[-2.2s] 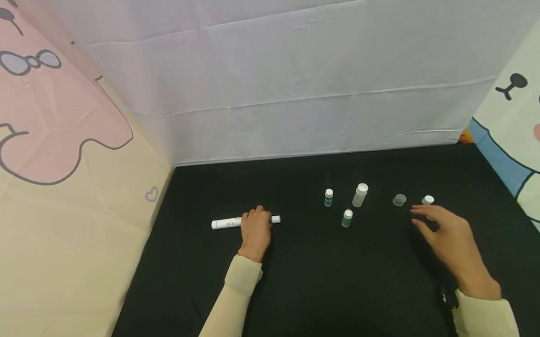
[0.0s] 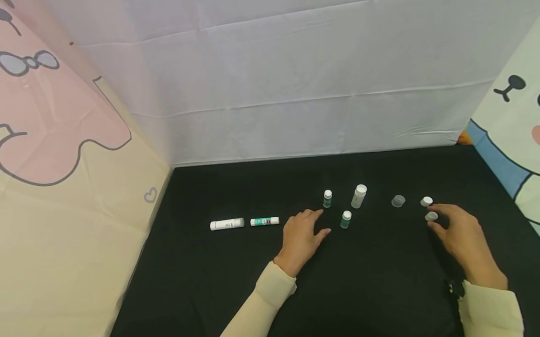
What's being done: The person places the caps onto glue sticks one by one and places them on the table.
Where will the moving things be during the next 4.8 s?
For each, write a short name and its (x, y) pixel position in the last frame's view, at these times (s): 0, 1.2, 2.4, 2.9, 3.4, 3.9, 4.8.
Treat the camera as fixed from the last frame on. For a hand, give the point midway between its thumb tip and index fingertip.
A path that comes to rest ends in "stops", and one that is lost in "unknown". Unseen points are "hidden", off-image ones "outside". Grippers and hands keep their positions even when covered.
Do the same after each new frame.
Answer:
green and white glue stick: (345, 220) (345, 220) (347, 219) (343, 219) (337, 221) (334, 222) (329, 222)
white glue stick cap: (431, 216) (430, 219) (430, 223) (428, 221) (422, 220) (412, 218) (391, 216)
left hand: (325, 220) (343, 221) (346, 221) (344, 220) (338, 221) (334, 222) (330, 223)
right hand: (430, 217) (429, 220) (429, 222) (426, 220) (420, 219) (409, 217) (391, 216)

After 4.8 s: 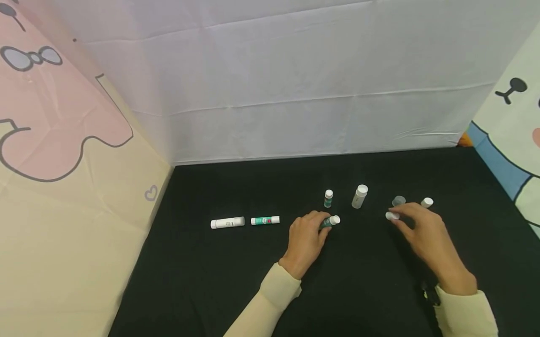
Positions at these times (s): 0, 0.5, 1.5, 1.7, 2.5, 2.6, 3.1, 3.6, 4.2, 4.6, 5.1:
green and white glue stick: (330, 222) (331, 222) (332, 225) (333, 225) (332, 228) (332, 227) (334, 229) (334, 230) (334, 232) (334, 232) hidden
white glue stick cap: (391, 216) (378, 218) (352, 223) (350, 224) (345, 227) (345, 227) (343, 229) (342, 229) stops
left hand: (330, 223) (329, 224) (330, 226) (330, 226) (332, 227) (332, 227) (334, 228) (335, 229) (335, 232) (332, 234) (330, 231)
right hand: (392, 216) (376, 218) (352, 225) (350, 225) (346, 229) (345, 230) (344, 230) (343, 231) (341, 232) stops

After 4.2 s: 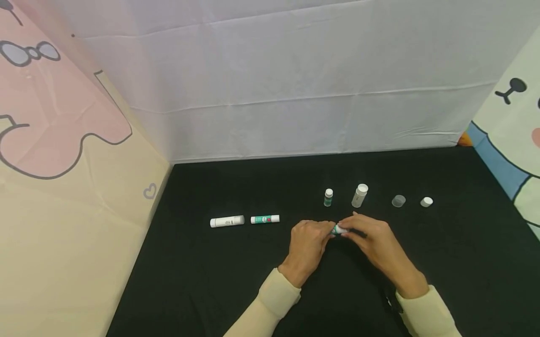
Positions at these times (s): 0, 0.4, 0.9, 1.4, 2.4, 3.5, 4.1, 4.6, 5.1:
green and white glue stick: (334, 231) (335, 233) hidden hidden (327, 227) (313, 217) (313, 218) (305, 219) (305, 219)
white glue stick cap: (341, 230) (340, 231) (339, 231) (338, 232) (332, 225) (316, 218) stops
left hand: (335, 231) (333, 233) (330, 230) (328, 230) (324, 224) (309, 219) (308, 220) (315, 218) (322, 208)
right hand: (342, 231) (340, 231) (338, 231) (337, 232) (335, 228) (353, 229) (362, 226) (379, 222) (397, 216)

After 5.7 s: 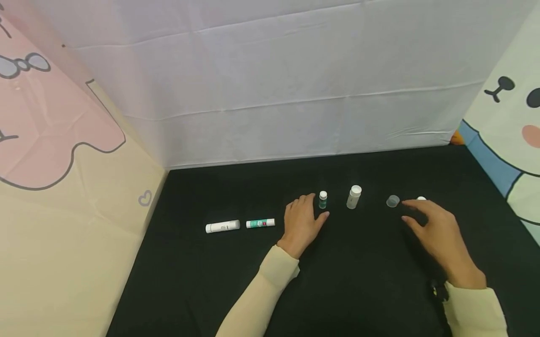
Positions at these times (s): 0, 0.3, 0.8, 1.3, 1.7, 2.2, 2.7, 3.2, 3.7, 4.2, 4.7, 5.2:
green and white glue stick: (322, 200) (322, 200) (322, 200) (322, 200) (323, 200) (323, 200) (322, 200) (322, 203) (325, 207) (326, 212) (326, 215) (329, 216)
white glue stick cap: (421, 198) (421, 198) (421, 198) (421, 202) (421, 205) (419, 212) (414, 215) (412, 212) (405, 209) (385, 209) (364, 210) (349, 213)
left hand: (320, 203) (321, 201) (323, 199) (323, 199) (324, 198) (325, 198) (325, 197) (325, 200) (328, 204) (330, 210) (331, 213) (334, 214)
right hand: (404, 211) (414, 206) (418, 203) (418, 203) (418, 204) (418, 210) (414, 211) (410, 209) (403, 207) (384, 207) (364, 209) (348, 213)

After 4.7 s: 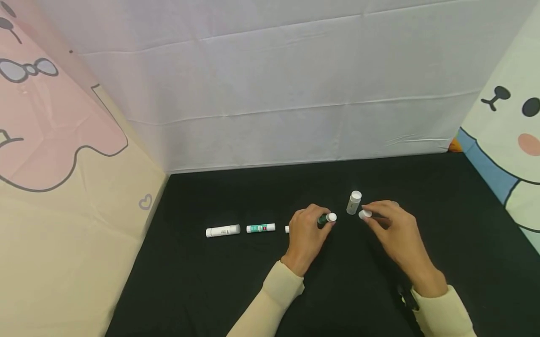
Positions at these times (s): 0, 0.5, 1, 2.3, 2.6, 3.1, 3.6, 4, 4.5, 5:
green and white glue stick: (327, 219) (329, 220) (330, 221) (331, 224) (329, 226) (328, 228) (330, 230) stops
white glue stick cap: (364, 214) (349, 217) (344, 219) (336, 223) (336, 225) (335, 227) (336, 229) stops
left hand: (332, 217) (334, 218) (334, 219) (334, 221) (335, 223) (332, 225) stops
right hand: (364, 214) (348, 218) (342, 220) (339, 226) (338, 229) (339, 229) (339, 231) (340, 233) stops

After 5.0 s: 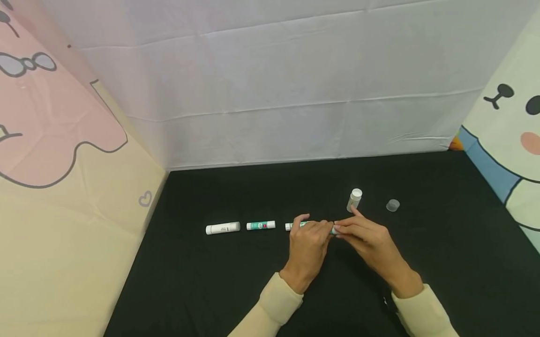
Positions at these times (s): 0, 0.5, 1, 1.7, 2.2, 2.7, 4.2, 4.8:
green and white glue stick: (332, 231) (333, 233) (330, 233) (320, 231) (306, 231) (292, 233) (260, 241) (257, 242)
white glue stick cap: (336, 230) (335, 232) (334, 232) (327, 231) (314, 230) (300, 232) (267, 240) (264, 241)
left hand: (333, 227) (331, 228) (330, 229) (321, 229) (308, 230) (294, 232) (261, 242) (258, 243)
right hand: (338, 234) (337, 235) (335, 235) (332, 234) (336, 234) (340, 233) (359, 228) (371, 224)

